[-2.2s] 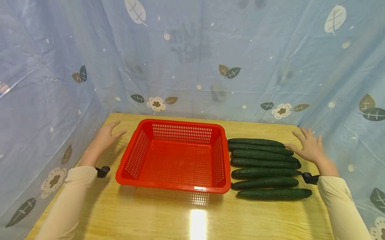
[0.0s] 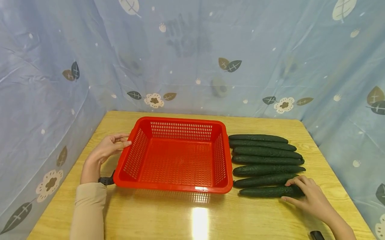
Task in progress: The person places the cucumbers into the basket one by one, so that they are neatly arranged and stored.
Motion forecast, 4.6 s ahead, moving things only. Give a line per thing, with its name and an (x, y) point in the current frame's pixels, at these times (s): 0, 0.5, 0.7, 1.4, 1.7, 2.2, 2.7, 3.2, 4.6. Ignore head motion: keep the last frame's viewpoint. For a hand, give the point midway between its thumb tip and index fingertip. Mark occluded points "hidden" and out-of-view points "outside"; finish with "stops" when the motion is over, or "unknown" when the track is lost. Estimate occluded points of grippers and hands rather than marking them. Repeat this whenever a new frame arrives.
dark green cucumber: (274, 192) (273, 191) (273, 191) (273, 188) (274, 181) (275, 167) (272, 148) (248, 137) (193, 124)
right hand: (286, 195) (286, 195) (286, 194) (287, 191) (289, 186) (292, 173) (287, 152) (261, 140) (208, 125)

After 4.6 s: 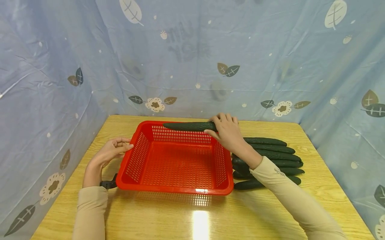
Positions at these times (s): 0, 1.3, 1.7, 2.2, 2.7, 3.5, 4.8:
dark green cucumber: (194, 127) (179, 133) (179, 136) (179, 140) (180, 143) stops
right hand: (208, 127) (186, 133) (185, 136) (184, 140) (186, 141) (182, 137) (203, 131)

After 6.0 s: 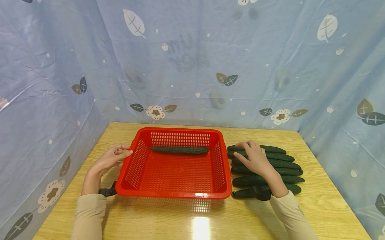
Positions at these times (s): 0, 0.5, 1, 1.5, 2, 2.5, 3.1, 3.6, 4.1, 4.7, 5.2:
dark green cucumber: (265, 191) (265, 191) (265, 191) (265, 191) (268, 190) (269, 191) (268, 194) (269, 195) (267, 189) (268, 179) (272, 169)
right hand: (236, 152) (245, 159) (256, 170) (264, 185) (267, 191) (268, 193) (267, 195) (266, 197) (266, 195) (268, 186) (267, 176)

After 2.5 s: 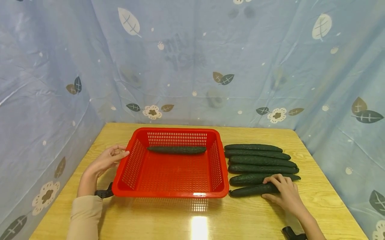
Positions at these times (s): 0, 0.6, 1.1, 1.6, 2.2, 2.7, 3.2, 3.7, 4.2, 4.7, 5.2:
dark green cucumber: (263, 189) (263, 192) (263, 194) (261, 187) (261, 178) (265, 168) (270, 162) (268, 153) (252, 146) (246, 141) (230, 134)
right hand: (265, 192) (264, 193) (263, 196) (263, 194) (264, 184) (264, 174) (269, 167) (264, 157) (248, 151) (241, 144) (228, 138)

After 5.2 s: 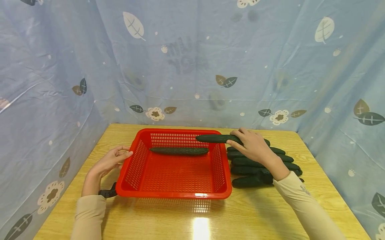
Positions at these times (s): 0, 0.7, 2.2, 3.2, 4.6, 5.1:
dark green cucumber: (233, 139) (214, 136) (180, 146) (179, 153) (181, 156) (181, 156)
right hand: (230, 140) (210, 136) (175, 142) (176, 152) stops

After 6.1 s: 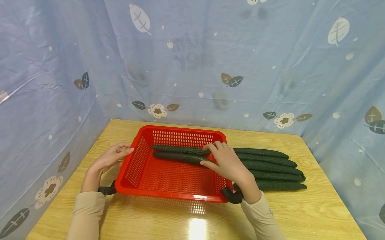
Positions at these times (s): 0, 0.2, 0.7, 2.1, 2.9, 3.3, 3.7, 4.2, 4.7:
dark green cucumber: (269, 185) (269, 185) (269, 185) (269, 185) (269, 187) (271, 189) (274, 190) (280, 183) (284, 173)
right hand: (203, 159) (210, 158) (231, 159) (266, 187) (266, 189) (265, 189) (266, 189) (273, 182) (277, 170)

